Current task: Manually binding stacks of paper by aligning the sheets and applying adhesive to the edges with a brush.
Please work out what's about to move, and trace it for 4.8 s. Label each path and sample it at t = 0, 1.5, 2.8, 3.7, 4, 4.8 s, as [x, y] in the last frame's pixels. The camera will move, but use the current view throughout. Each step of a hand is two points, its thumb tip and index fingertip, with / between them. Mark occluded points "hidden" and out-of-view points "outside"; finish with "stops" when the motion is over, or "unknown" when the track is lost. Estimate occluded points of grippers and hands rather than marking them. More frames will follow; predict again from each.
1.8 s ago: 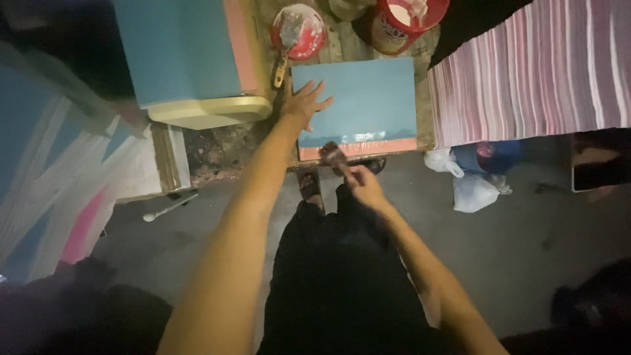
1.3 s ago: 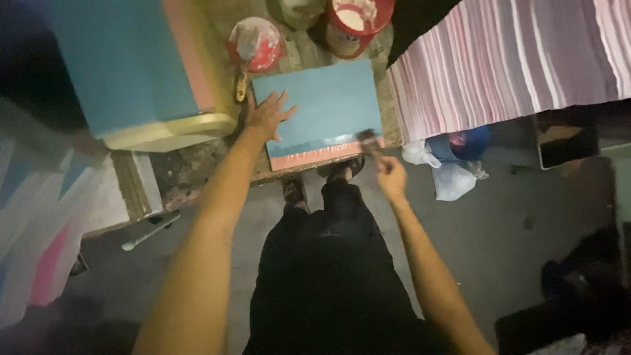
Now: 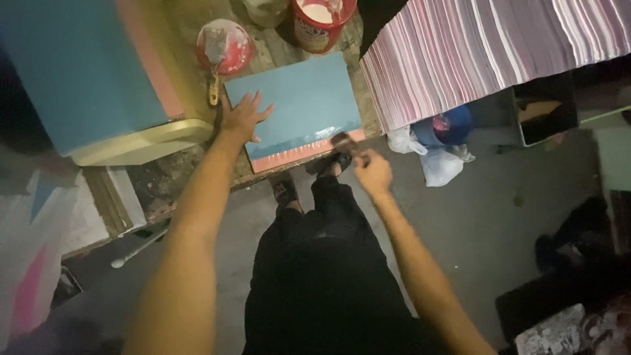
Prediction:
dark-handled glue brush: [351, 149] [339, 141] [262, 182] [262, 183] [268, 178] [352, 147]
right hand: [357, 161]/[362, 157] [348, 157]/[350, 153] [266, 199]/[264, 183] [271, 193]/[267, 190] [267, 181]/[268, 178] [355, 158]/[356, 156]

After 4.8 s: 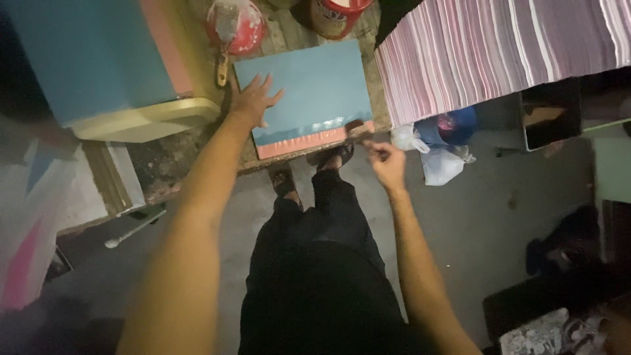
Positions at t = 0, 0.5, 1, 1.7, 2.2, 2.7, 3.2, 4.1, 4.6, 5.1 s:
dark-handled glue brush: [364, 138] [382, 128] [388, 129] [261, 29] [280, 41] stops
left hand: [265, 128]/[285, 91] [266, 127]/[286, 91] [265, 121]/[282, 90] [261, 131]/[280, 96] [284, 157]/[285, 113] [289, 162]/[292, 118] [298, 156]/[303, 116] [345, 144]/[351, 108] [305, 155]/[308, 117] [306, 152]/[307, 118]
right hand: [366, 149]/[367, 147] [383, 144]/[384, 136] [391, 141]/[394, 139] [290, 41]/[286, 34] [316, 141]/[312, 121] [322, 150]/[313, 123] [350, 136]/[348, 117] [369, 143]/[372, 138] [328, 145]/[327, 136] [327, 144]/[324, 133]

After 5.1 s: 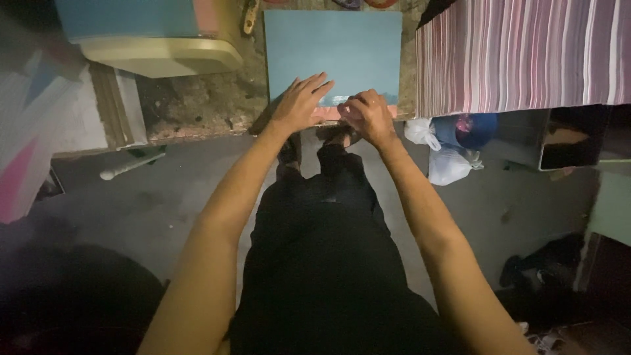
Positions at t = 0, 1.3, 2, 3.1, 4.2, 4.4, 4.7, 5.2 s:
left hand: [322, 121]/[332, 84] [334, 122]/[342, 86] [365, 119]/[377, 85] [386, 111]/[398, 83] [347, 123]/[347, 90] [357, 122]/[357, 89] [364, 123]/[365, 90] [381, 117]/[384, 90]
right hand: [346, 117]/[346, 104] [349, 124]/[357, 114] [399, 125]/[396, 121] [400, 116]/[395, 117] [383, 113]/[382, 109] [384, 112]/[386, 110] [386, 115]/[388, 112] [387, 114]/[389, 114]

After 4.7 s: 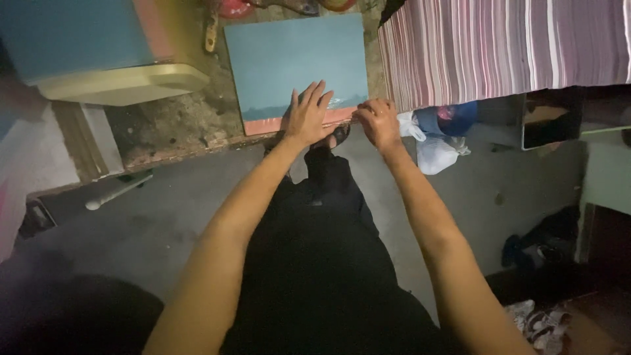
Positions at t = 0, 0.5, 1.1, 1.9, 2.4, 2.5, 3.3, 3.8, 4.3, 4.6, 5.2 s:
left hand: [336, 125]/[331, 93] [352, 117]/[351, 90] [355, 112]/[351, 109] [323, 101]/[327, 83] [311, 97]/[317, 79] [307, 99]/[319, 78] [283, 101]/[303, 82] [285, 89]/[296, 77] [279, 91]/[297, 76] [279, 92]/[298, 77] [310, 134]/[313, 85]
right hand: [357, 114]/[358, 112] [357, 114]/[359, 113] [366, 108]/[379, 110] [352, 113]/[350, 121] [341, 111]/[338, 121] [340, 112]/[337, 120] [322, 122]/[313, 124] [316, 122]/[317, 128] [306, 121]/[300, 128] [301, 126]/[292, 130] [318, 128]/[324, 121]

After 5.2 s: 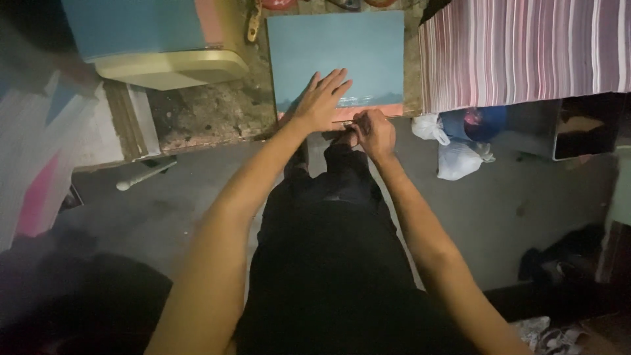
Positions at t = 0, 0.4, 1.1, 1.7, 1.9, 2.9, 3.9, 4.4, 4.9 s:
left hand: [344, 130]/[352, 81] [347, 118]/[350, 82] [345, 119]/[352, 85] [341, 116]/[348, 106] [344, 113]/[343, 107] [304, 98]/[320, 81] [291, 111]/[320, 84] [288, 109]/[322, 83] [283, 103]/[321, 87]
right hand: [352, 124]/[360, 117] [363, 118]/[370, 115] [371, 121]/[369, 122] [364, 118]/[361, 124] [361, 117]/[358, 121] [336, 115]/[328, 121] [312, 122]/[306, 126] [305, 116]/[295, 119] [309, 120]/[306, 124]

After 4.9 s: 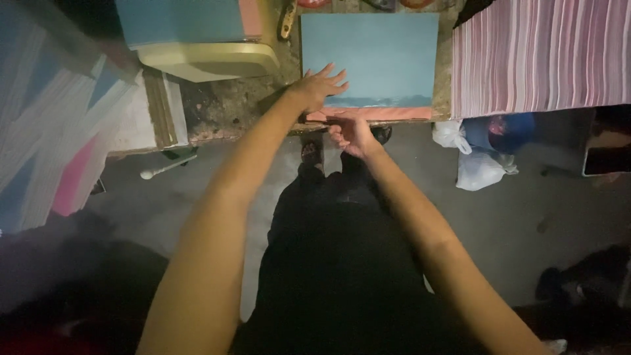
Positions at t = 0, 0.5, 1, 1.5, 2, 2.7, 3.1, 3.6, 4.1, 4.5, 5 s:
left hand: [310, 100]/[348, 85] [314, 102]/[350, 83] [321, 97]/[350, 85] [325, 97]/[352, 83] [324, 100]/[353, 85] [327, 102]/[352, 85] [327, 101]/[353, 84] [317, 104]/[353, 82] [334, 126]/[338, 80] [331, 117]/[330, 77] [319, 114]/[324, 85]
right hand: [336, 116]/[332, 121] [338, 118]/[333, 120] [335, 115]/[329, 121] [334, 115]/[332, 120] [336, 113]/[329, 120] [336, 113]/[324, 118] [337, 115]/[328, 118] [333, 131]/[325, 130] [348, 117]/[349, 105] [352, 113]/[356, 106] [330, 122]/[329, 120]

